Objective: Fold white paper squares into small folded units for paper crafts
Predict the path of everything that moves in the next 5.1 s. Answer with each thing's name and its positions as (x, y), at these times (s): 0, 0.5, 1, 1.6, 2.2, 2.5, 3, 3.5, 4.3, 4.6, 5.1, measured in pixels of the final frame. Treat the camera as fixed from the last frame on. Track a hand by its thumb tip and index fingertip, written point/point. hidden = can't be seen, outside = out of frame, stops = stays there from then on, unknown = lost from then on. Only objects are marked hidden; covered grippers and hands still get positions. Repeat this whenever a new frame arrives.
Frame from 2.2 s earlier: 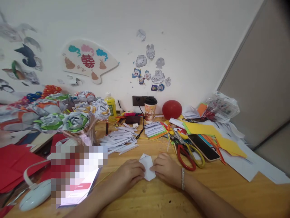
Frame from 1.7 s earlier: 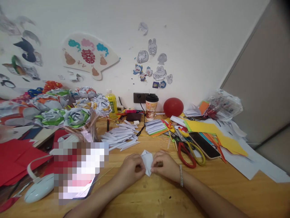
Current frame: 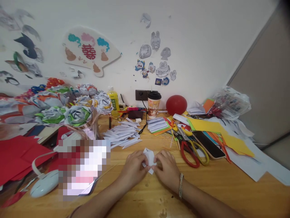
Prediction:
white folded paper piece: (149, 160) (149, 160) (148, 159) (148, 159) (148, 157) (148, 157) (149, 156) (149, 156) (145, 154) (153, 161) (149, 160)
left hand: (148, 165)/(148, 166) (147, 166)/(147, 166) (139, 158)/(145, 157) (138, 161)/(145, 157) (140, 160)/(144, 163) (141, 161)/(143, 163) (143, 159)/(142, 163) (143, 158)/(142, 161) (146, 166)/(149, 164) (148, 174)/(153, 173) (141, 164)/(146, 163)
right hand: (155, 166)/(154, 163) (154, 165)/(153, 160) (154, 166)/(153, 161) (154, 165)/(156, 163) (155, 159)/(155, 162) (155, 159)/(156, 161) (155, 161)/(157, 163) (155, 158)/(157, 161) (152, 164)/(150, 163) (158, 160)/(150, 154) (155, 164)/(155, 163)

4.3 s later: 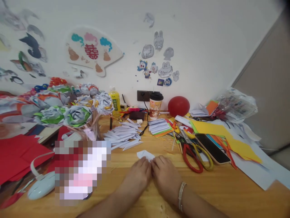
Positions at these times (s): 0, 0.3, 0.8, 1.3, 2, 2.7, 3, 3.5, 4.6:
white folded paper piece: (146, 156) (154, 164) (150, 163) (149, 160) (150, 160) (149, 160) (150, 158) (149, 163) (149, 163)
left hand: (147, 169)/(150, 167) (149, 178)/(154, 177) (142, 167)/(147, 166) (141, 161)/(142, 168) (142, 159)/(142, 162) (144, 164)/(145, 166) (144, 159)/(143, 166) (142, 160)/(141, 163) (141, 163)/(141, 167)
right hand: (153, 167)/(151, 166) (160, 163)/(151, 157) (157, 167)/(156, 167) (156, 162)/(158, 165) (156, 160)/(157, 162) (153, 164)/(154, 166) (154, 161)/(152, 165) (155, 160)/(153, 161) (154, 161)/(154, 165)

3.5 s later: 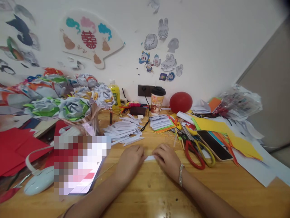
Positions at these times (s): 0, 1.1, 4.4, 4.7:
white folded paper piece: (150, 158) (151, 158) (154, 155) (158, 156)
right hand: (156, 155)/(154, 156) (156, 156)/(156, 160) (163, 155)/(158, 154) (162, 156)/(157, 157)

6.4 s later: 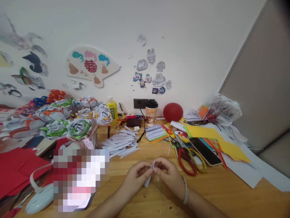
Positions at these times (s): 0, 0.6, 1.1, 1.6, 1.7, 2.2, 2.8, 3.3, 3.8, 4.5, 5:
white folded paper piece: (150, 173) (152, 167) (151, 169) (149, 171) (149, 170) (150, 165) (152, 166) (153, 163) (152, 165) (128, 130) hidden
left hand: (155, 171)/(154, 172) (152, 163)/(151, 170) (154, 165)/(153, 175) unknown
right hand: (153, 167)/(151, 167) (157, 166)/(153, 170) (153, 166)/(150, 171) (151, 173)/(146, 167) (151, 172)/(144, 165) (153, 165)/(149, 159) (153, 167)/(151, 167) (156, 162)/(155, 163) (157, 159)/(156, 165) (132, 135)/(129, 135) (153, 129)/(152, 126)

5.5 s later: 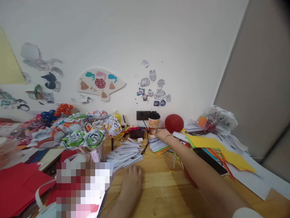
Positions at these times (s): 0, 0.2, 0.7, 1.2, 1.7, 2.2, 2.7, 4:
small stack of white paper slips: hidden hidden hidden (160, 123) (155, 170) (157, 168) (159, 165) (159, 165)
left hand: (134, 176)/(138, 174) (134, 176)/(138, 173) (134, 176)/(138, 172) (134, 176)/(138, 173) (139, 174)/(141, 172) (152, 174)/(152, 159) (153, 170)/(153, 160) outside/(173, 208)
right hand: (156, 139)/(155, 136) (153, 138)/(152, 135) (152, 138)/(151, 135) (160, 132)/(156, 129) (158, 177)/(157, 169) (163, 167)/(162, 167) (166, 162)/(167, 165) (159, 186)/(161, 191)

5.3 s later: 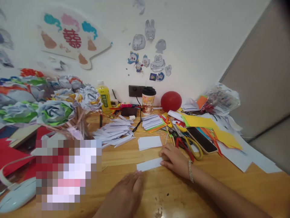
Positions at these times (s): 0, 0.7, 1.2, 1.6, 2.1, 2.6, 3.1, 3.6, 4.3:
left hand: (132, 192)/(144, 178) (147, 166)/(146, 171) (144, 176)/(142, 183) (144, 172)/(144, 177) (149, 172)/(144, 176) (146, 173)/(144, 173) (147, 172)/(144, 173) (145, 171)/(143, 174) (142, 170)/(135, 165)
right hand: (162, 163)/(161, 159) (153, 162)/(148, 166) (153, 178)/(151, 182) (148, 175)/(151, 175) (149, 171)/(150, 173) (148, 178)/(149, 171) (147, 173)/(149, 171) (147, 180)/(148, 171) (146, 181)/(147, 168)

